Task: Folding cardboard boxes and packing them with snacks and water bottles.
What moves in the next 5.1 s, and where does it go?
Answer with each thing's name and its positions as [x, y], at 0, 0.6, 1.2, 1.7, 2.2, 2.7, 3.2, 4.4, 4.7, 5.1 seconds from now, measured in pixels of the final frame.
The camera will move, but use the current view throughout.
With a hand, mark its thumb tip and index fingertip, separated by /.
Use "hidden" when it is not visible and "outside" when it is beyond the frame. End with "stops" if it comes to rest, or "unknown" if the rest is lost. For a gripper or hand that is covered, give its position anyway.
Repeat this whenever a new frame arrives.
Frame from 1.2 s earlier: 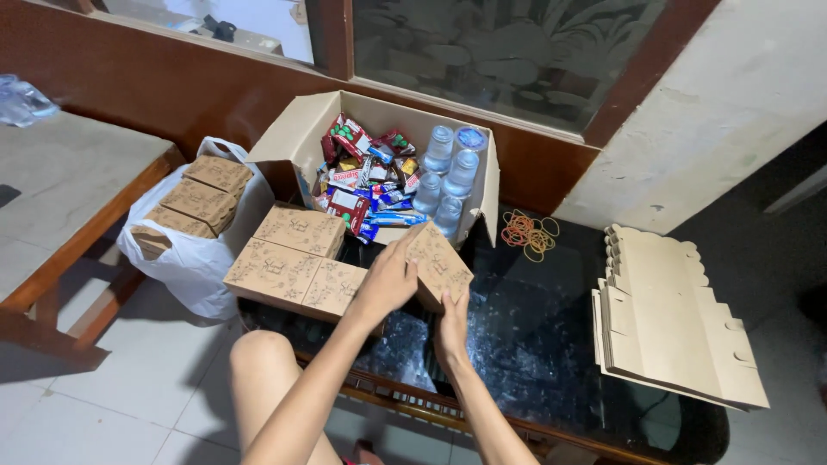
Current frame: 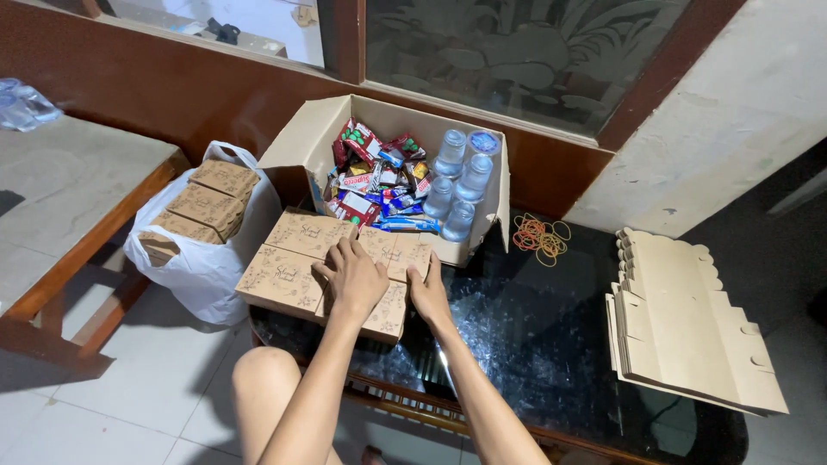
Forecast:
flat unfolded cardboard box blank: [691, 319] [691, 319] [691, 319] [691, 319] [691, 319] [697, 320] [699, 320] [707, 318] [719, 324] [707, 320]
left hand: [380, 268]/[354, 246] [382, 270]/[360, 249] [367, 271]/[355, 247] [408, 287]/[392, 254] [493, 335]/[478, 342] [509, 357]/[479, 364] [509, 365]/[482, 366] [512, 381]/[491, 373] stops
right hand: [409, 266]/[429, 249] [420, 267]/[437, 248] [400, 270]/[419, 249] [480, 320]/[466, 311] [666, 384]/[681, 351] [668, 387]/[676, 356] [704, 359]/[694, 357] [708, 385]/[699, 341] [642, 344]/[657, 330] [649, 324]/[643, 328]

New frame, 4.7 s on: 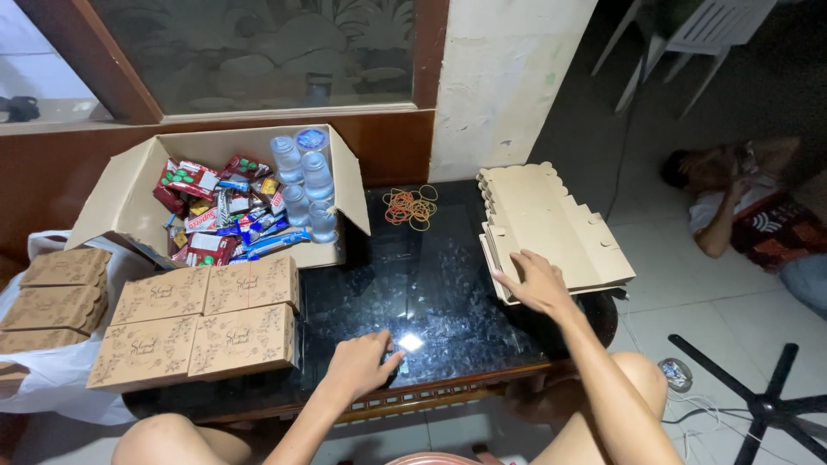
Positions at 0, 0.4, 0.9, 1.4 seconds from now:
flat unfolded cardboard box blank: [553, 229] [550, 228] [548, 226] [538, 215]
right hand: [494, 272]/[511, 253] [503, 251]/[504, 255] [554, 241]/[547, 244] [563, 228]/[559, 229]

